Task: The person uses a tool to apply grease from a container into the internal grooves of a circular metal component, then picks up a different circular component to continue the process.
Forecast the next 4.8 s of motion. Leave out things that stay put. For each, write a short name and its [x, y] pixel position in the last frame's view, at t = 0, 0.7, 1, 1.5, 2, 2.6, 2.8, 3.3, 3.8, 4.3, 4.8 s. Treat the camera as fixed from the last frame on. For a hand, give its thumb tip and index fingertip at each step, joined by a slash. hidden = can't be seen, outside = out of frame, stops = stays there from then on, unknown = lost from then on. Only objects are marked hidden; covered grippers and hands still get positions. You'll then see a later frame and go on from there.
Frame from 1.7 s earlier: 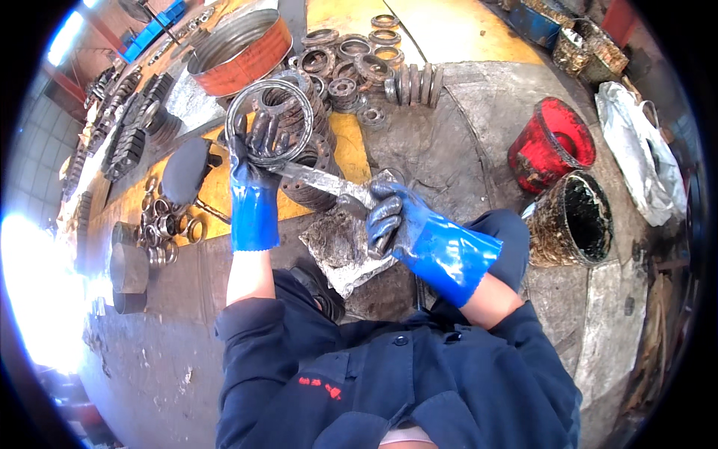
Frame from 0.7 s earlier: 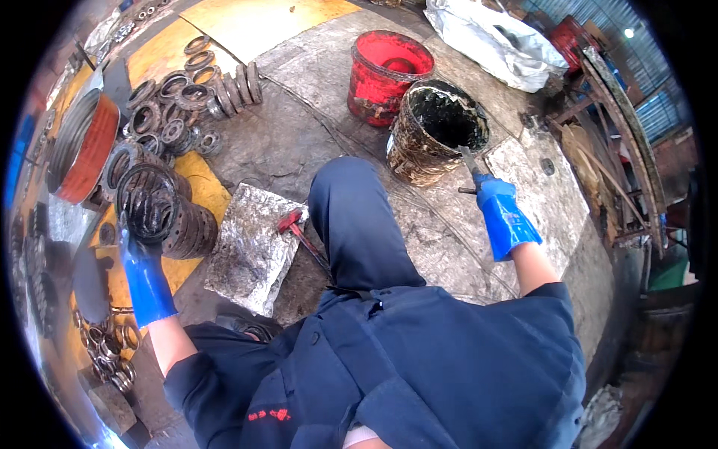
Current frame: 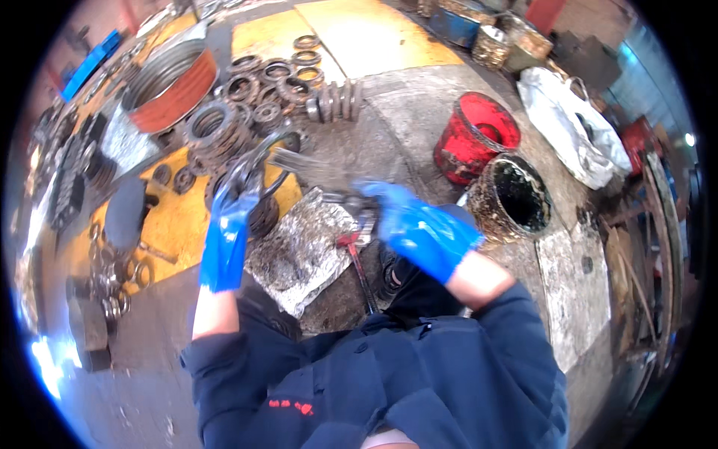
flat metal scraper with T-handle: [320, 174] [484, 87] [467, 76] [320, 155] [346, 172] [366, 185] stops
shiny steel bearing ring: [245, 180] [227, 189] [211, 193] hidden hidden hidden hidden hidden hidden hidden hidden
thin black seal ring: [269, 163] [476, 86] hidden hidden hidden hidden hidden hidden hidden hidden hidden
rusty flanged bearing housing: [357, 101] [357, 101] [357, 101] [357, 101] [357, 101] [357, 101] [357, 101] [343, 98] [337, 122] [331, 138] [322, 170]
left hand: [250, 181]/[247, 163] [229, 193]/[234, 185] [206, 183]/[218, 179] [178, 202]/[178, 196] [236, 220]/[221, 200] [249, 221]/[241, 210] [247, 226]/[240, 215] [247, 229]/[239, 219] [247, 228]/[238, 217] [249, 222]/[244, 210] [250, 218]/[244, 205]
right hand: [356, 184]/[346, 183] [495, 92]/[489, 95] [490, 86]/[483, 86] [336, 154]/[333, 161] [355, 192]/[357, 186] [354, 112]/[367, 115] [348, 94]/[360, 100] [343, 95]/[351, 103] [337, 101]/[352, 105] [330, 144]/[348, 148] [328, 148]/[329, 154]

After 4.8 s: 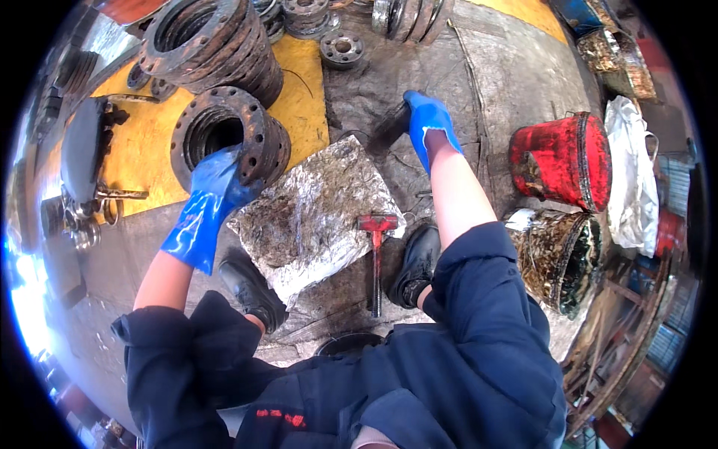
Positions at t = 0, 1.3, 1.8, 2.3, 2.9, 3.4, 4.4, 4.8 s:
red hammer with black grip: [377, 256] [377, 256] [377, 256] [378, 242] [378, 233] [344, 257] [383, 215] [354, 235]
rusty flanged bearing housing: [390, 127] [331, 212] [331, 241] [303, 242] [299, 234] stops
left hand: [259, 182]/[252, 153] [277, 196]/[252, 153] [327, 255]/[302, 226] [306, 230]/[294, 210] [300, 217]/[283, 198] [298, 217]/[282, 200] [291, 219]/[277, 205] [289, 219]/[274, 205]
right hand: [409, 94]/[406, 101] [311, 227]/[343, 216] [318, 276]/[335, 259] [371, 259]/[380, 255] [375, 246]/[376, 248] [337, 270]/[345, 273] [357, 227]/[356, 228] [342, 250]/[345, 254]

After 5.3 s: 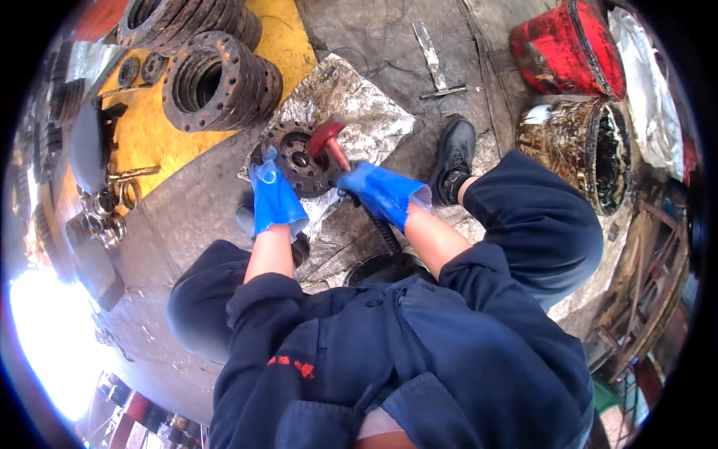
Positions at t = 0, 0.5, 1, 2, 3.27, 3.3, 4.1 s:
red hammer with black grip: [342, 163] [339, 151] [393, 127] [372, 138] stops
rusty flanged bearing housing: [297, 158] [298, 156] [300, 158] [305, 137] [296, 145] [299, 142] [309, 139]
left hand: [285, 140]/[272, 132] [289, 140]/[276, 134] [290, 134]/[278, 131] [305, 156]/[303, 145] unknown
right hand: [338, 179]/[348, 182] [335, 168]/[346, 174] [380, 137]/[400, 129] [306, 174]/[316, 145] [296, 162]/[293, 133] [296, 162]/[293, 134] [321, 175]/[330, 154]

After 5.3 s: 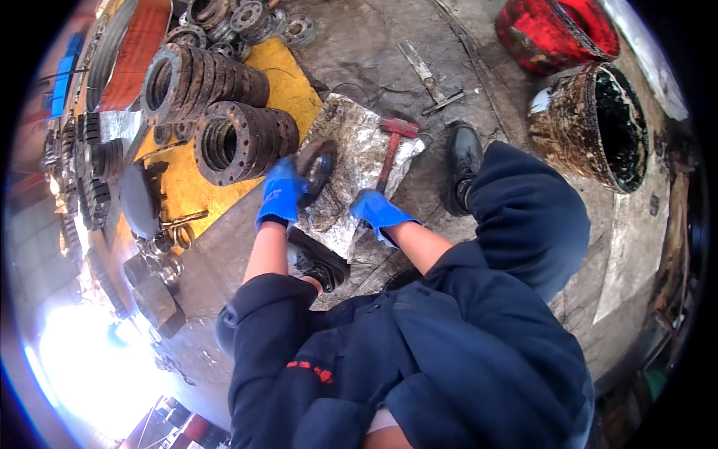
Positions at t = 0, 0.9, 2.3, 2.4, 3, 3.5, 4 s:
flat metal scraper with T-handle: [424, 76] [420, 76] [297, 208] [298, 211] [294, 216] [291, 220] [265, 200]
red hammer with black grip: [389, 157] [389, 157] [389, 157] [389, 157] [397, 154] [401, 146] [328, 134]
rusty flanged bearing housing: [313, 172] [295, 170] stops
left hand: [308, 184]/[296, 162] [278, 214]/[273, 201] [304, 230]/[297, 216] [300, 220]/[297, 207] [305, 246]/[304, 245] [294, 233]/[289, 228] [275, 210]/[269, 195]
right hand: [352, 211]/[353, 208] [451, 92]/[451, 92] [319, 207]/[315, 195] [313, 199]/[314, 194] [381, 165]/[383, 170] [389, 156]/[390, 160] [309, 185]/[306, 172]

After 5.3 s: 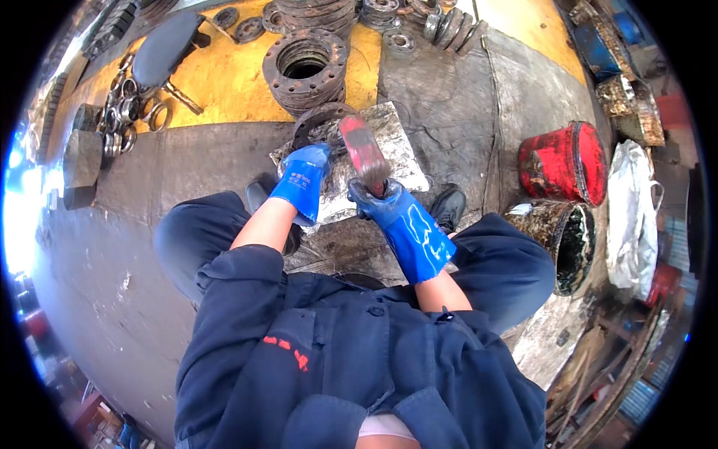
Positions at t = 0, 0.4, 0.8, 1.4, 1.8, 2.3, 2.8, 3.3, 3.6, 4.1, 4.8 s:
flat metal scraper with T-handle: hidden hidden hidden hidden hidden [335, 157] [348, 170] [362, 185] [363, 177] [372, 171] [345, 173]
red hammer with black grip: [369, 171] [369, 169] [350, 178] [374, 182] [372, 180] [405, 181] [397, 183] stops
rusty flanged bearing housing: [323, 129] [323, 129] [323, 129] [323, 129] [323, 129] [323, 129] [323, 129] [334, 132] [328, 136] [320, 149] [301, 166]
left hand: [324, 160]/[325, 155] [327, 161]/[327, 158] [326, 162]/[327, 154] [336, 162]/[333, 155] [334, 162]/[335, 154] [328, 179]/[329, 171] [344, 176]/[340, 175] [355, 118]/[343, 101] [348, 110]/[330, 107] [325, 144]/[317, 132] [282, 150]/[287, 149]
right hand: [351, 185]/[354, 195] [348, 186]/[351, 196] [338, 195]/[345, 205] [351, 194]/[354, 200] [351, 192]/[352, 198] [391, 186]/[395, 193] [352, 188]/[360, 168] [362, 189]/[371, 194] [368, 193]/[366, 196] [368, 182]/[370, 182] [353, 191]/[354, 180]

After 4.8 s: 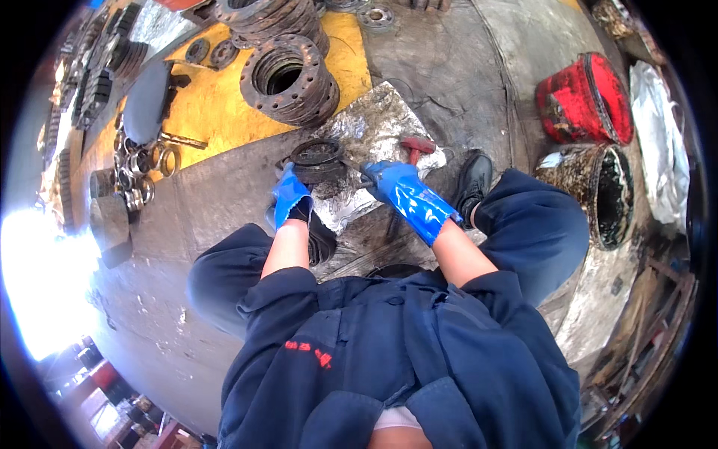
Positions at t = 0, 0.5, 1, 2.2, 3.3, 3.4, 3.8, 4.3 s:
flat metal scraper with T-handle: [357, 168] [351, 128] [387, 180] [361, 143] [370, 199] [368, 199] [358, 199] [420, 127]
rusty flanged bearing housing: [315, 169] [326, 171] [329, 163] [325, 164] [329, 161] stops
greasy black bearing cage ring: [317, 152] [318, 132] stops
left hand: [289, 162]/[295, 159] [316, 167]/[311, 166] [320, 155]/[315, 155] [308, 143]/[310, 137] [316, 143]/[316, 135] [314, 144]/[315, 137] [314, 149]/[314, 141] [313, 149]/[327, 150]
right hand: [369, 185]/[368, 173] [348, 137]/[348, 127] [398, 190]/[401, 191] [391, 154]/[384, 150] [382, 187]/[381, 194] [381, 190]/[380, 198] [378, 194]/[374, 196] [468, 142]/[462, 149]

